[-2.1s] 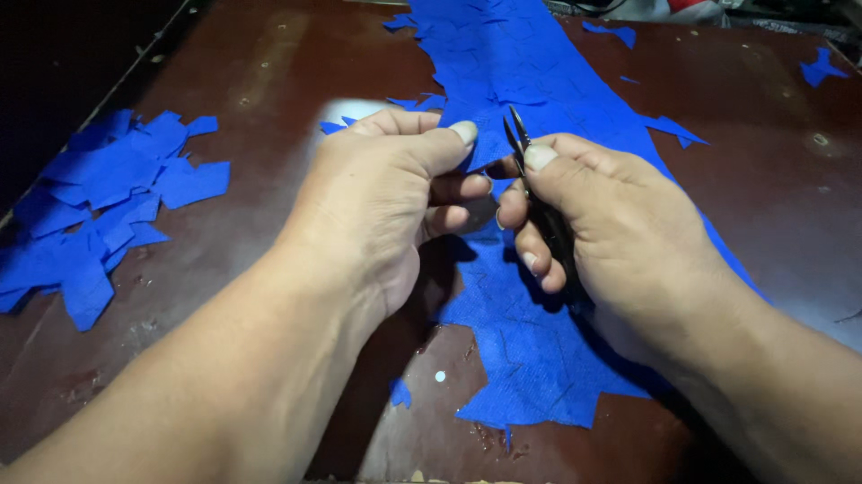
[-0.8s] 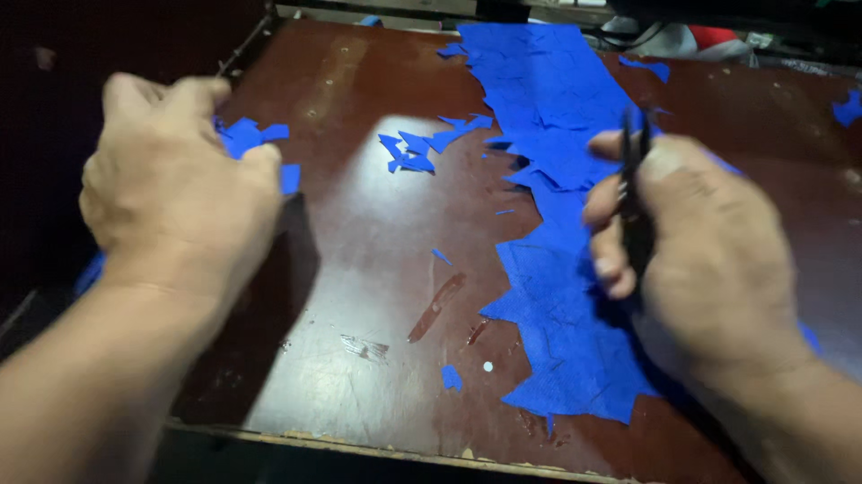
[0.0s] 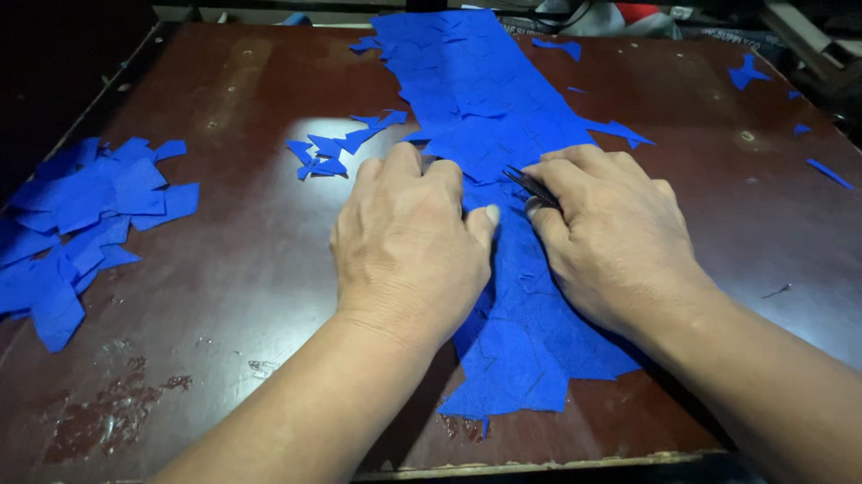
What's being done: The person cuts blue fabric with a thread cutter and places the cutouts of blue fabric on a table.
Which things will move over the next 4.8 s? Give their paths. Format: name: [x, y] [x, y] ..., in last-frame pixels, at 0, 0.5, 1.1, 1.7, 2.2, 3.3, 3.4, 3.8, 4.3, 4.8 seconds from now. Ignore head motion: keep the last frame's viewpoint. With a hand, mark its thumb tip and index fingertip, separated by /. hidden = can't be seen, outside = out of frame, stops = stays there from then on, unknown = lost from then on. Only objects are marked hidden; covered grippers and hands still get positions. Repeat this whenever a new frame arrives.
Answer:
black thread cutter: [539, 191] [541, 192] [541, 192] [539, 191] [537, 191] [634, 146] [672, 123] [608, 169] [687, 185] [674, 150]
long blue fabric sheet: [509, 195] [509, 195] [509, 195] [509, 195] [501, 196] [514, 172] [512, 155] [515, 120] [504, 93] [510, 103]
left hand: [492, 215]/[448, 208] [503, 230]/[451, 214] [503, 230]/[450, 208] [514, 222]/[436, 166] [506, 219]/[453, 192] [449, 148]/[432, 160] [451, 149]/[433, 155] [504, 155]/[482, 150] [502, 101]/[512, 94] [509, 111]/[530, 118]
right hand: [536, 204]/[522, 181] [534, 205]/[521, 179] [535, 206]/[522, 181] [537, 208]/[523, 181] [534, 205]/[520, 182] [622, 157]/[616, 135] [642, 132]/[623, 106] [592, 186]/[591, 154] [651, 93]/[613, 111] [635, 126]/[586, 73]

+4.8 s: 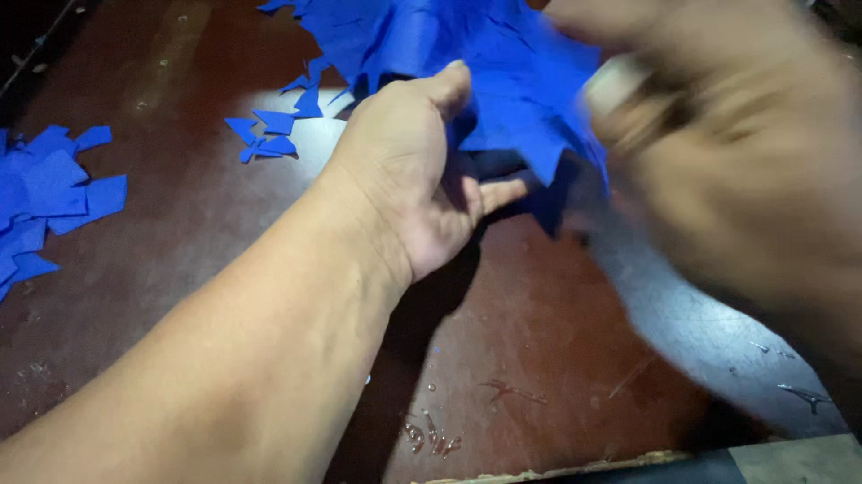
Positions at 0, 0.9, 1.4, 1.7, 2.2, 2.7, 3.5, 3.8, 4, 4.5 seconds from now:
black thread cutter: [663, 105] [663, 180] [588, 213] [577, 216] [570, 217] [574, 213] [577, 215] [575, 214] [577, 216] [576, 208]
long blue fabric sheet: [478, 60] [462, 54] [468, 62] [462, 65] [461, 64] [459, 51] stops
left hand: [472, 70]/[496, 75] [488, 70]/[473, 92] [515, 104]/[486, 100] [509, 101]/[473, 101] [509, 101]/[482, 99] [517, 106]/[479, 118] [523, 100]/[496, 106] stops
right hand: [615, 78]/[555, 14] [679, 70]/[602, 127] [573, 129]/[555, 179] [566, 133]/[547, 192] [556, 165]/[553, 192] [563, 135]/[548, 200] [565, 134]/[551, 197] [564, 137]/[553, 199] [565, 139]/[560, 178] [565, 126]/[558, 175]

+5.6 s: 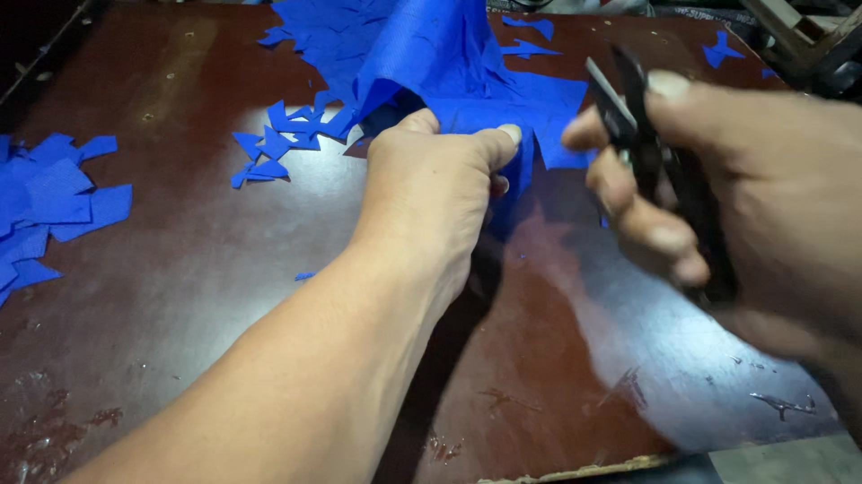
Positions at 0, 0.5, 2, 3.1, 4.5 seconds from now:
black thread cutter: [660, 175] [579, 220] [576, 220] [576, 222] [579, 214]
long blue fabric sheet: [458, 74] [457, 83] [469, 86] [478, 82] [487, 84]
left hand: [515, 135]/[481, 144] [496, 127]/[471, 129] [508, 145]/[481, 146] [511, 150]/[487, 138] [525, 158]/[504, 146]
right hand: [633, 92]/[575, 138] [547, 164]/[525, 205] [553, 144]/[543, 219] [553, 147]/[546, 218] [562, 143]/[557, 190]

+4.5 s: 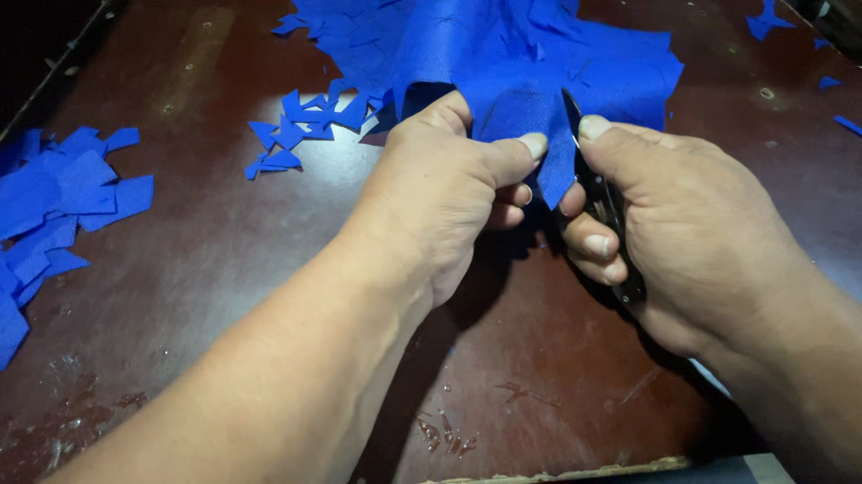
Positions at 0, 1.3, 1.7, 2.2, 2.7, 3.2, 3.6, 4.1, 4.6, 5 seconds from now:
black thread cutter: [602, 202] [611, 170] [583, 226] [534, 226] [519, 216] [507, 216] stops
long blue fabric sheet: [505, 65] [478, 72] [497, 92] [472, 93] [470, 91] [465, 89] [462, 91] [465, 90] stops
left hand: [544, 143]/[522, 130] [509, 129]/[491, 133] [466, 117]/[449, 124] [430, 104]/[411, 105] [441, 126]/[420, 114] [436, 126]/[423, 107] [442, 135]/[432, 111] [446, 134]/[437, 109] [432, 113]/[426, 118] [443, 114]/[437, 134]
right hand: [585, 126]/[579, 176] [596, 94]/[566, 141] [550, 146]/[516, 206] [496, 157]/[465, 214] [487, 141]/[462, 200] [477, 140]/[453, 191] [474, 148]/[466, 187] [470, 142]/[464, 189] [473, 140]/[456, 187] [483, 139]/[482, 215]

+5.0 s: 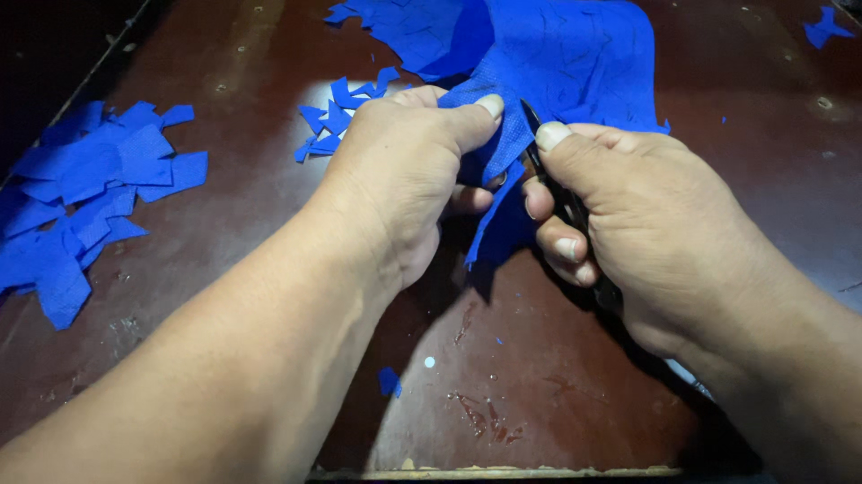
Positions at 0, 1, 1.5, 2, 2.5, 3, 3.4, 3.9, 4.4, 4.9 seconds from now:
black thread cutter: [568, 206] [569, 195] [569, 193] [587, 205] [557, 195] [571, 183] [570, 189] [575, 191] [580, 185] [591, 170]
long blue fabric sheet: [536, 81] [539, 72] [538, 67] [544, 77] [545, 81] [565, 84] [570, 79] [568, 75] [551, 84] [529, 101]
left hand: [503, 103]/[496, 123] [509, 116]/[477, 132] [518, 116]/[485, 132] [488, 99]/[472, 117] [503, 99]/[458, 124] [518, 86]/[492, 121] [517, 94]/[498, 135] [521, 98]/[486, 133] [509, 95]/[488, 112] [458, 136]/[457, 131]
right hand: [544, 129]/[540, 206] [546, 121]/[546, 179] [539, 115]/[548, 164] [567, 138]/[528, 185] [544, 115]/[528, 182] [568, 101]/[557, 154] [560, 110]/[561, 154] [561, 109]/[559, 161] [576, 107]/[551, 144] [561, 93]/[535, 137]

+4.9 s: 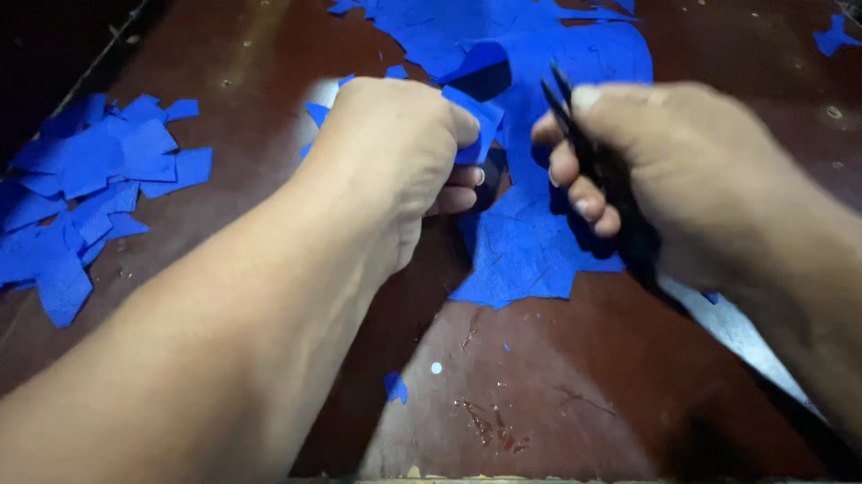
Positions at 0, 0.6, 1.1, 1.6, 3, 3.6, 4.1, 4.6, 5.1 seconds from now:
black thread cutter: [602, 172] [580, 186] [569, 184] [568, 188] [545, 171] [547, 172] [551, 175] [548, 179] [561, 186]
long blue fabric sheet: [541, 101] [528, 101] [531, 100] [536, 94] [526, 77] [529, 75] [532, 78] stops
left hand: [467, 135]/[466, 130] [456, 113]/[455, 121] [464, 119]/[450, 116] [459, 107]/[454, 113] [470, 96]/[463, 113] [475, 100]/[458, 105] [480, 111]/[460, 110] [477, 109]/[461, 107] [472, 112]/[456, 112]
right hand: [574, 94]/[545, 137] [550, 115]/[512, 175] [545, 114]/[507, 170] [538, 130]/[498, 174] [513, 112]/[517, 167] [519, 109]/[530, 166] [521, 118]/[531, 178] [513, 126]/[522, 168] [526, 123]/[514, 174]

